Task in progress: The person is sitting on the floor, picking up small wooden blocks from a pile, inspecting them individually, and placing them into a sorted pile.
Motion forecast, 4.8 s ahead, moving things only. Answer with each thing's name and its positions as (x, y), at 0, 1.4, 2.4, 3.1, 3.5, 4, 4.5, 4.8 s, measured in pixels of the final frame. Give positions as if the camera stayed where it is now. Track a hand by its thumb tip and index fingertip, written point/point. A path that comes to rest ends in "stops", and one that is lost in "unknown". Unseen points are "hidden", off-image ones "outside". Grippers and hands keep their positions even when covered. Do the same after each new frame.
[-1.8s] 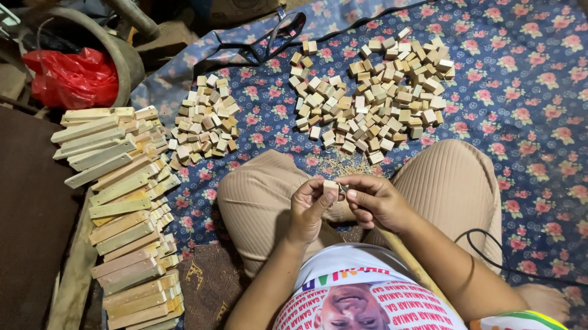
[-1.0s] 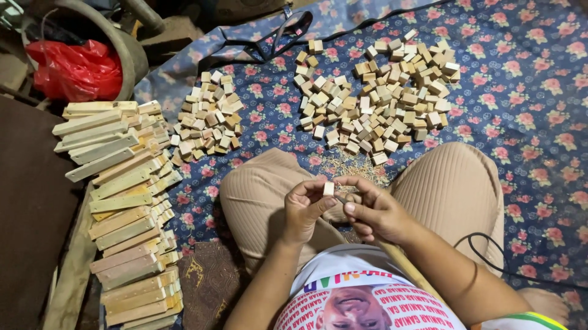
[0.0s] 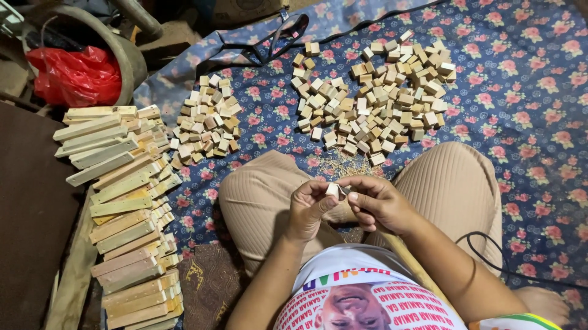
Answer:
long wooden-handled carving knife: (396, 245) (395, 247) (393, 249) (352, 207) (276, 177) (294, 167) (384, 200) (390, 223)
small pale wooden block: (333, 190) (333, 198) (336, 200) (277, 149) (220, 132) hidden hidden hidden
small yellowish wooden block: hidden hidden hidden hidden hidden hidden (305, 116) (328, 161)
left hand: (336, 201)/(329, 189) (337, 206)/(331, 192) (331, 203)/(329, 194) (282, 155)/(274, 144) (225, 135)/(215, 131) (223, 119)/(210, 108) (306, 126)/(304, 115) (332, 169)/(329, 158)
right hand: (353, 196)/(341, 181) (354, 196)/(343, 183) (350, 199)/(341, 186) (290, 147)/(288, 144) (228, 128)/(230, 127) (238, 112)/(233, 105) (345, 146)/(339, 136) (346, 165)/(339, 153)

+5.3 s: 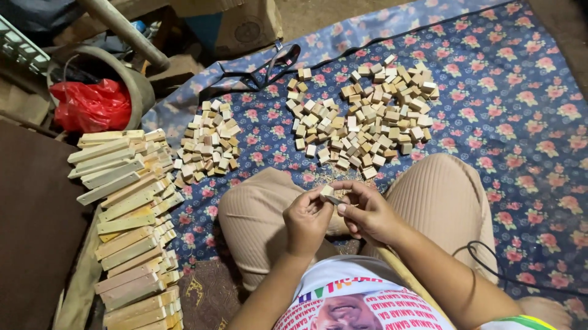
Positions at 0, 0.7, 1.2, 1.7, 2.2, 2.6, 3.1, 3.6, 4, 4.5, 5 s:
small yellowish wooden block: (326, 192) (326, 194) (328, 198) (329, 201) (331, 200) (331, 206) (330, 201) (334, 214) (319, 198) (327, 198) (334, 200)
left hand: (330, 201)/(324, 191) (330, 204)/(324, 197) (332, 205)/(327, 193) (329, 207)/(327, 197) (320, 203)/(322, 196) (322, 204)/(326, 203) (333, 208)/(328, 197) (336, 219)/(333, 206) (329, 205)/(320, 191) (333, 203)/(325, 197) (342, 206)/(334, 197)
right hand: (340, 207)/(333, 185) (345, 203)/(333, 190) (349, 211)/(337, 191) (351, 207)/(340, 194) (347, 213)/(335, 189) (349, 211)/(337, 196) (352, 210)/(341, 191) (353, 204)/(345, 194) (356, 204)/(344, 185) (343, 216)/(332, 194) (356, 201)/(345, 188)

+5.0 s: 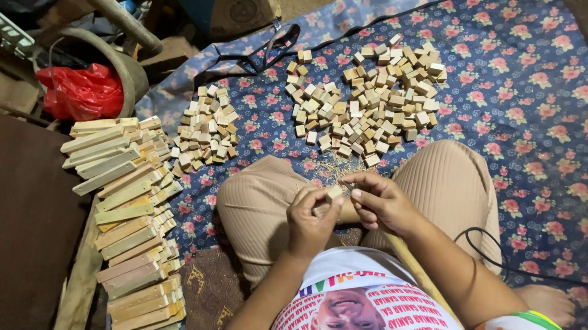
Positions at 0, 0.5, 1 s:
left hand: (343, 199)/(334, 190) (329, 203)/(323, 190) (337, 207)/(328, 189)
right hand: (357, 194)/(346, 179) (349, 206)/(337, 186) (350, 201)/(338, 186)

